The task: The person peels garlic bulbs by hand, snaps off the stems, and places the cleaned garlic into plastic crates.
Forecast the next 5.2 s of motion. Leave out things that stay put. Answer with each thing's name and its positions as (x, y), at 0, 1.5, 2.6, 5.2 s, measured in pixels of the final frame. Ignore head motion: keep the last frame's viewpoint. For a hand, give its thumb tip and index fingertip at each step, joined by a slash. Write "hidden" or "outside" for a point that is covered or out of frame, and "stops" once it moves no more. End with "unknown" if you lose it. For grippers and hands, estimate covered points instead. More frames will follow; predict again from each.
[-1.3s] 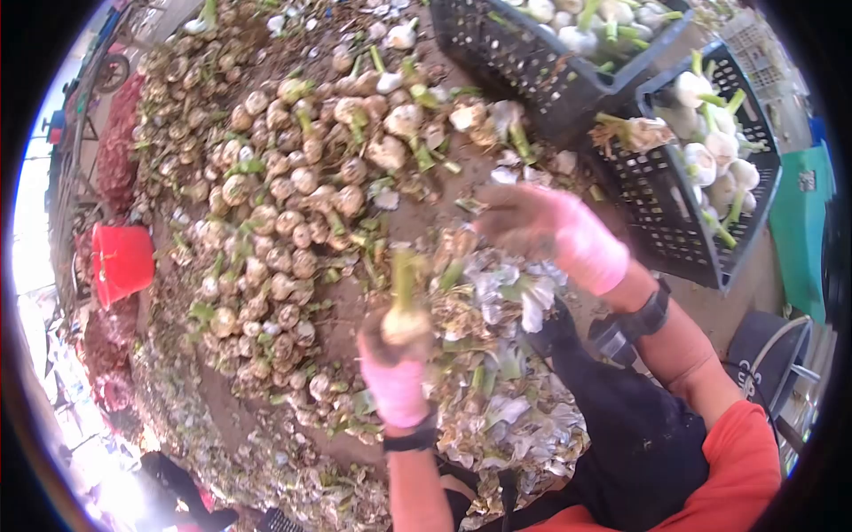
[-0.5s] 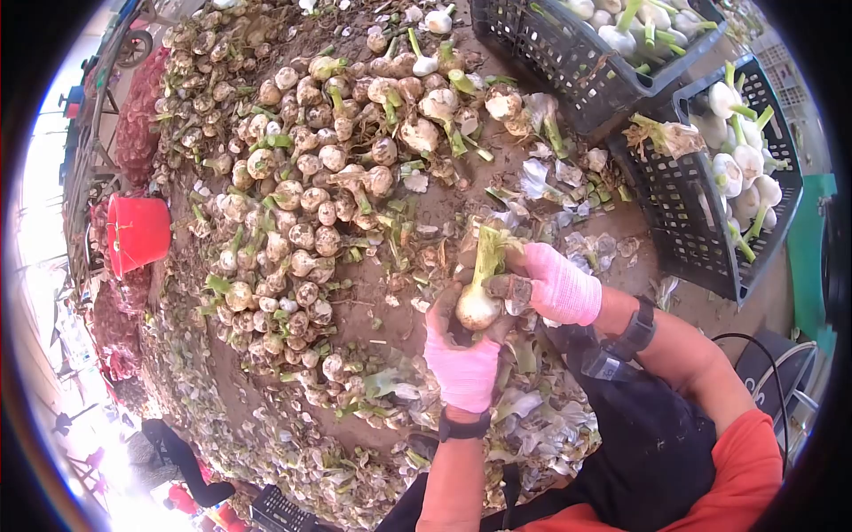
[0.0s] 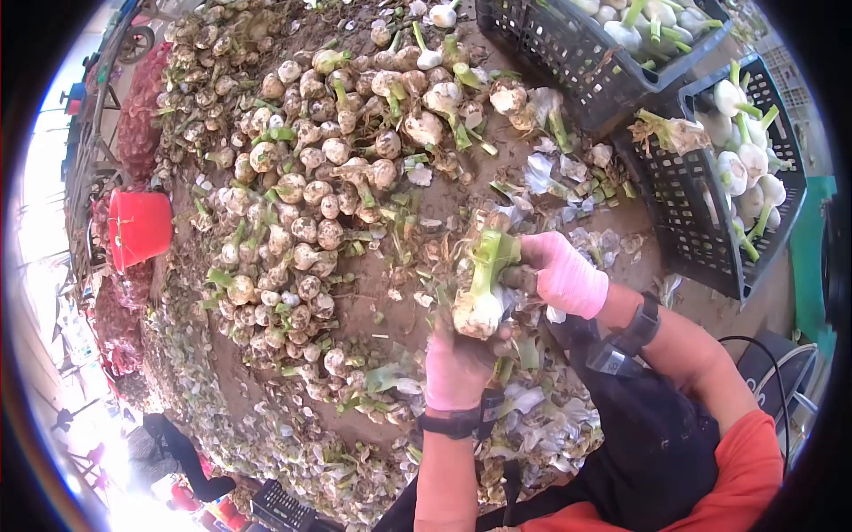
garlic bulb with long green stem: (478, 311) (492, 324) (484, 337) hidden
left hand: (432, 308)/(477, 293) (460, 339)/(470, 302) (462, 356)/(477, 311) (346, 351)/(321, 339)
right hand: (500, 279)/(484, 266) (514, 282)/(487, 250) (513, 324)/(489, 307) (688, 143)/(695, 113)

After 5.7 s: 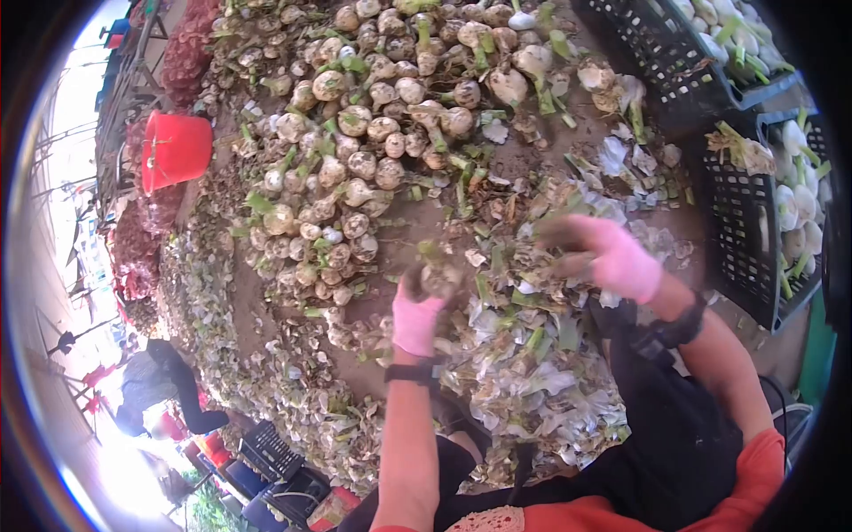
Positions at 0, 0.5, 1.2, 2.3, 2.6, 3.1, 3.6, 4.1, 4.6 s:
large garlic bulb with green stem: (434, 275) (541, 263) (559, 270) (559, 293) (548, 292) (543, 324) (644, 130) hidden hidden
small garlic bulb with thin stem: hidden hidden hidden hidden hidden hidden hidden (405, 302) (529, 279)
left hand: (450, 286)/(427, 264) (555, 283)/(516, 248) (562, 292)/(540, 256) (571, 318)/(543, 262) (549, 312)/(537, 267) (507, 313)/(515, 265) (417, 316)/(395, 300) (418, 304)/(396, 291) (548, 297)/(512, 267)
right hand: (566, 265)/(545, 224) (535, 251)/(531, 213) (573, 244)/(560, 224) (597, 231)/(578, 192) (574, 271)/(565, 256) (589, 287)/(558, 274) (637, 162)/(621, 128) (541, 292)/(526, 276) (538, 265)/(524, 255)

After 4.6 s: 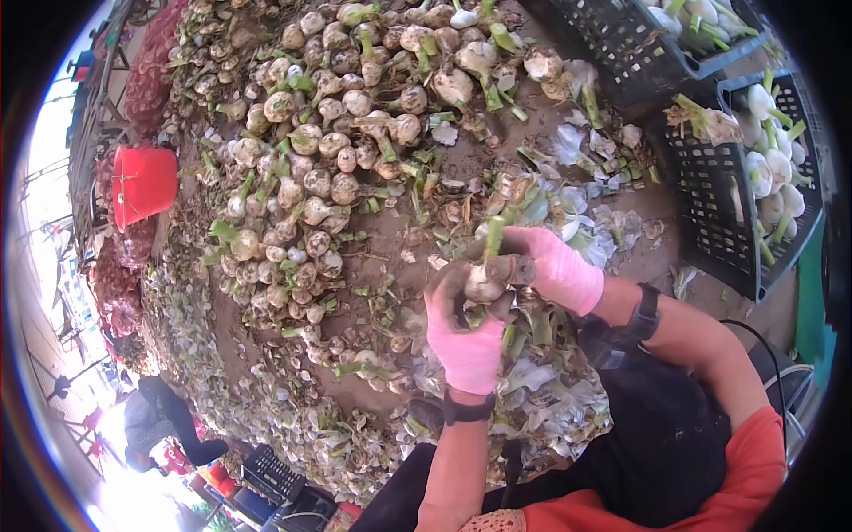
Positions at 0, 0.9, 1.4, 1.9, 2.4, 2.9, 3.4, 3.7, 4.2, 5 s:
small garlic bulb with thin stem: (485, 281) (483, 279) (503, 296) (493, 304) (496, 316) (561, 187) (646, 17) hidden hidden hidden
round garlic bulb with green stem: hidden hidden hidden hidden hidden hidden (347, 352) (435, 302) (529, 264) (522, 267)
left hand: (508, 297)/(467, 270) (466, 285)/(472, 267) (497, 314)/(484, 277) (479, 311)/(482, 285) (473, 310)/(490, 287) (363, 363)/(332, 361) (367, 349)/(343, 348) (446, 317)/(385, 274) (546, 293)/(504, 231) (548, 285)/(493, 244)
right hand: (489, 267)/(477, 257) (506, 266)/(497, 252) (534, 248)/(501, 216) (524, 291)/(504, 279) (539, 279)/(503, 256) (571, 184)/(534, 160) (620, 85)/(604, 41) (529, 231)/(511, 201) (513, 233)/(508, 221) (541, 241)/(524, 228)

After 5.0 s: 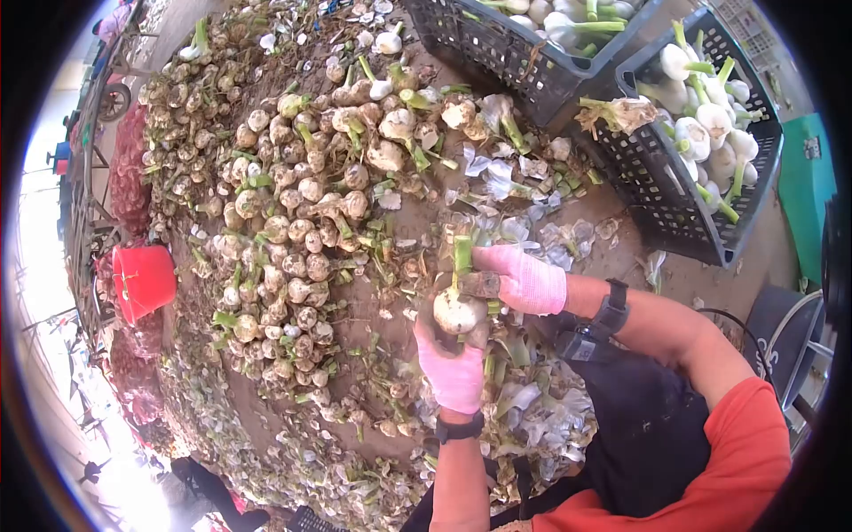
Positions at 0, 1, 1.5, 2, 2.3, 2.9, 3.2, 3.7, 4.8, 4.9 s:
round garlic bulb with green stem: (458, 310) (442, 315) (396, 321) (414, 330) (390, 325) (411, 311) (424, 303) (434, 296) outside outside
dry garlic husk with stalk: (620, 114) (620, 114) (620, 114) (620, 114) (620, 114) (620, 114) (620, 114) (620, 114) (529, 210) hidden
left hand: (486, 320)/(434, 294) (423, 307)/(416, 301) (361, 330)/(375, 309) (425, 330)/(418, 308) (384, 337)/(383, 312) (385, 325)/(392, 305) (393, 323)/(401, 305) (408, 321)/(404, 315) (459, 60)/(471, 59) (491, 91)/(482, 83)
right hand: (463, 287)/(452, 277) (466, 289)/(451, 279) (519, 355)/(493, 360) (467, 311)/(447, 308) (467, 341)/(446, 335) (475, 326)/(453, 317) (470, 320)/(466, 289) (493, 271)/(491, 265) (568, 217)/(559, 208) (564, 253)/(549, 243)

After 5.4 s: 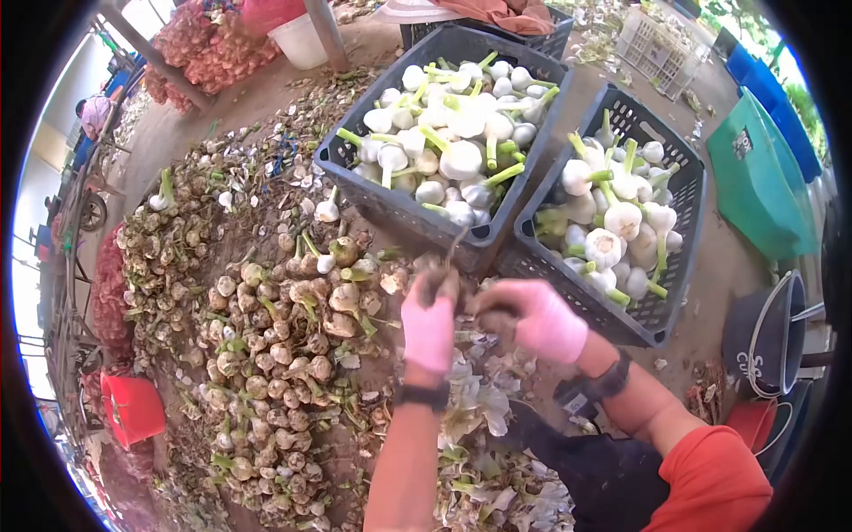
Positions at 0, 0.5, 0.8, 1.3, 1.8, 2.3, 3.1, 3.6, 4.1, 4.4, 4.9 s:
round garlic bulb with green stem: (461, 160) (463, 137) (597, 126) hidden hidden hidden hidden hidden hidden hidden hidden
peeled white garlic bulb: hidden hidden hidden (438, 127) (615, 140) hidden hidden hidden hidden hidden hidden
white garlic bulb with short stem: hidden hidden hidden hidden hidden hidden (494, 164) (570, 145) outside outside outside
left hand: (454, 281)/(451, 276) (430, 510)/(413, 488) outside outside/(405, 524) outside/(407, 524) outside/(409, 529) outside outside outside outside outside
right hand: (487, 317)/(475, 308) (447, 158)/(446, 139) (597, 131)/(599, 115) (455, 142)/(440, 120) (624, 145)/(617, 129) (544, 117)/(539, 112) (508, 169)/(505, 166) (629, 149)/(622, 161) outside outside outside

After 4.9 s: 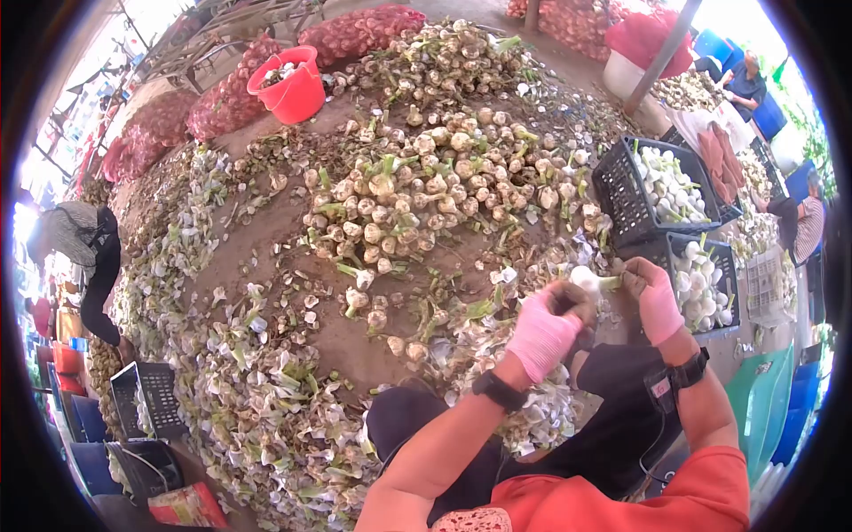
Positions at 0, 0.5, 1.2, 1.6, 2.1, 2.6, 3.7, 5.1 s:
brownish garlic bulb with thick stem: (417, 351) (417, 351) (417, 351) (481, 304) (505, 316) (504, 305) (493, 308) (509, 338)
left hand: (591, 306)/(587, 300) (593, 331)/(594, 311) (491, 344)/(491, 318) (482, 342)/(461, 281) (521, 325)/(485, 289) (513, 314)/(494, 284) (521, 327)/(480, 280) (524, 367)/(504, 312)
right hand: (624, 272)/(617, 275) (671, 203)/(669, 192) (447, 348)/(439, 340) (496, 312)/(485, 292) (527, 292)/(508, 265) (516, 270)/(499, 253) (520, 290)/(500, 272) (535, 328)/(520, 306)

